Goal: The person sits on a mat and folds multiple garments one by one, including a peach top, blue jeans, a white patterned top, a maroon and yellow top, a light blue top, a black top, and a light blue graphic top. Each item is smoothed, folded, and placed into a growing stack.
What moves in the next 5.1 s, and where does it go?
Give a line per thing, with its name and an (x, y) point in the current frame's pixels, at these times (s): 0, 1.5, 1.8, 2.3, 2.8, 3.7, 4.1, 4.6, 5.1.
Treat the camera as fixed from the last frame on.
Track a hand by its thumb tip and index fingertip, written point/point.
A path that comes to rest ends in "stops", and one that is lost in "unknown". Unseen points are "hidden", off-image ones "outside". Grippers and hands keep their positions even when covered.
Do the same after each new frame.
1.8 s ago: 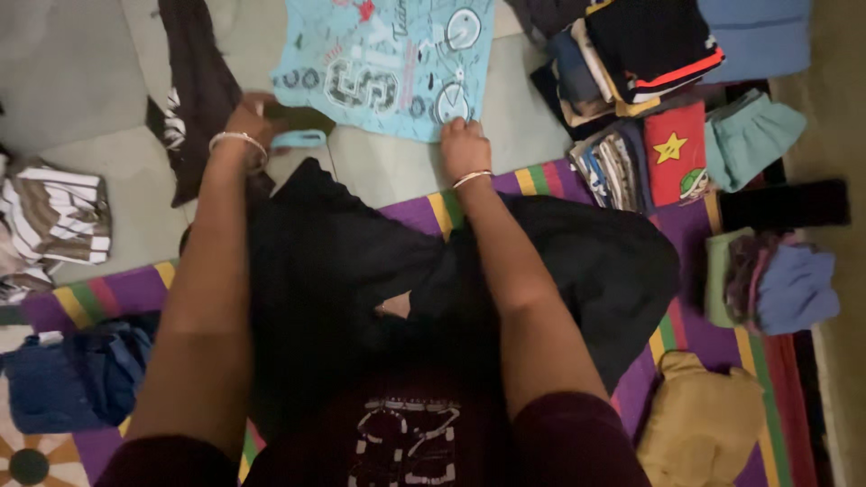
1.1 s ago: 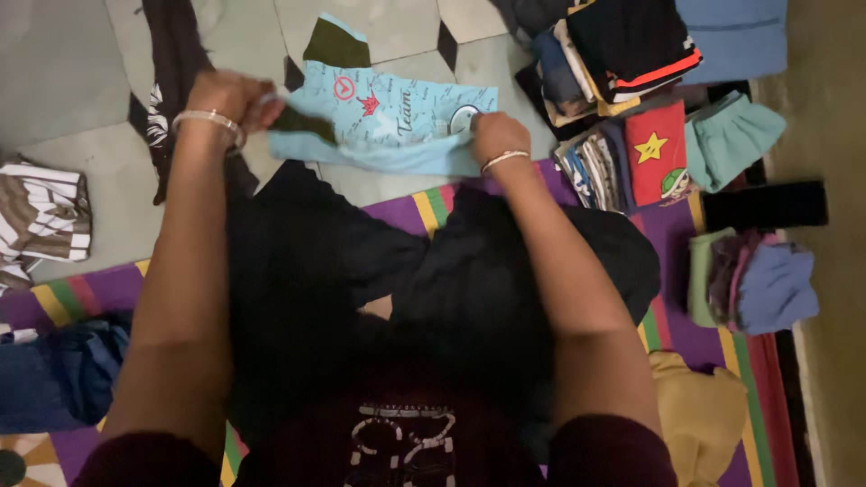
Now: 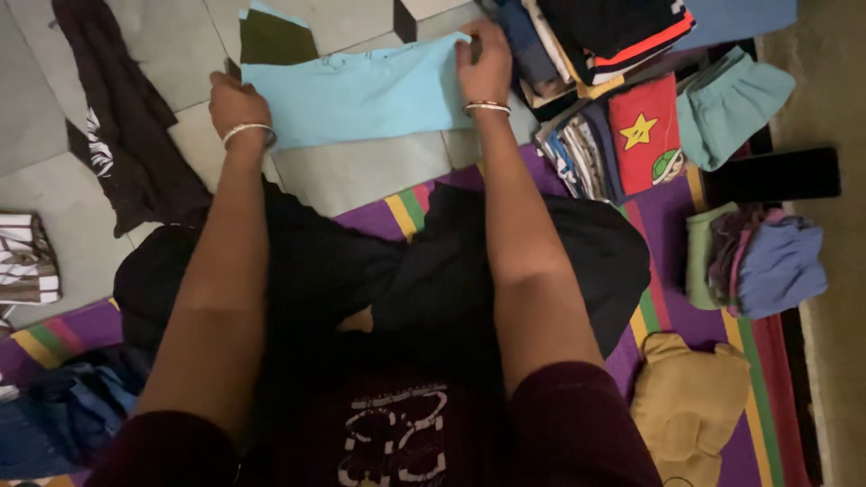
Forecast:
light blue graphic top: (359, 95) (363, 102) (379, 96) (383, 102) (374, 107) (368, 103) (375, 101) (370, 99) (378, 103)
left hand: (247, 85)/(233, 84) (270, 75)/(244, 77) (282, 84)/(262, 80) (279, 97)/(279, 71) (282, 128)/(243, 118) (352, 110)/(330, 70) (328, 113)/(333, 84) (345, 126)/(328, 113) (350, 121)/(362, 102)
right hand: (464, 45)/(471, 31) (479, 48)/(493, 29) (350, 112)/(341, 100) (349, 134)/(341, 110) (359, 141)/(337, 123) (393, 104)/(395, 100) (415, 105)/(444, 92) (415, 105)/(435, 93) (424, 109)/(440, 101)

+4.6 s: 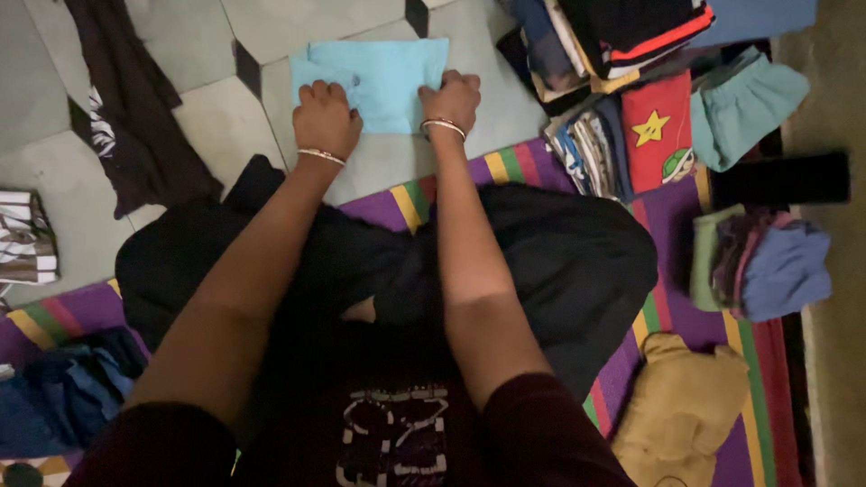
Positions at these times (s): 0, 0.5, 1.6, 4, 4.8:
light blue graphic top: (376, 85) (381, 90) (370, 81) (756, 11) (756, 11)
dark brown garment with white print: (135, 115) (135, 115) (135, 115) (135, 115) (195, 99)
left hand: (350, 113)/(334, 100) (355, 107)/(368, 88) (359, 103)/(328, 98) (469, 167)/(483, 132) (237, 152)/(156, 118)
right hand: (422, 92)/(442, 81) (431, 97)/(447, 89) (371, 73)/(379, 54) outside (476, 125)/(544, 78)

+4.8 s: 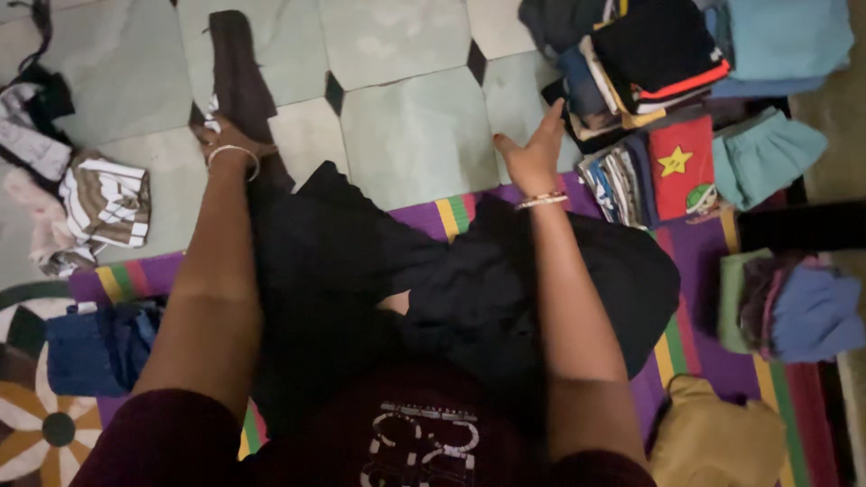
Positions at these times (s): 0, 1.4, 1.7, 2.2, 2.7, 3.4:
dark brown garment with white print: (241, 97) (443, 132) (443, 141) (450, 110) (430, 125) (477, 81)
left hand: (273, 150)/(206, 114) (443, 194)/(404, 124) (417, 169)/(410, 124) (339, 104)/(349, 83) (343, 50)/(341, 68) (457, 114)/(474, 94)
right hand: (495, 136)/(565, 95) (461, 161)/(455, 144) (457, 154)/(451, 135) (537, 91)/(546, 77) (524, 56)/(537, 54) (477, 94)/(489, 52)

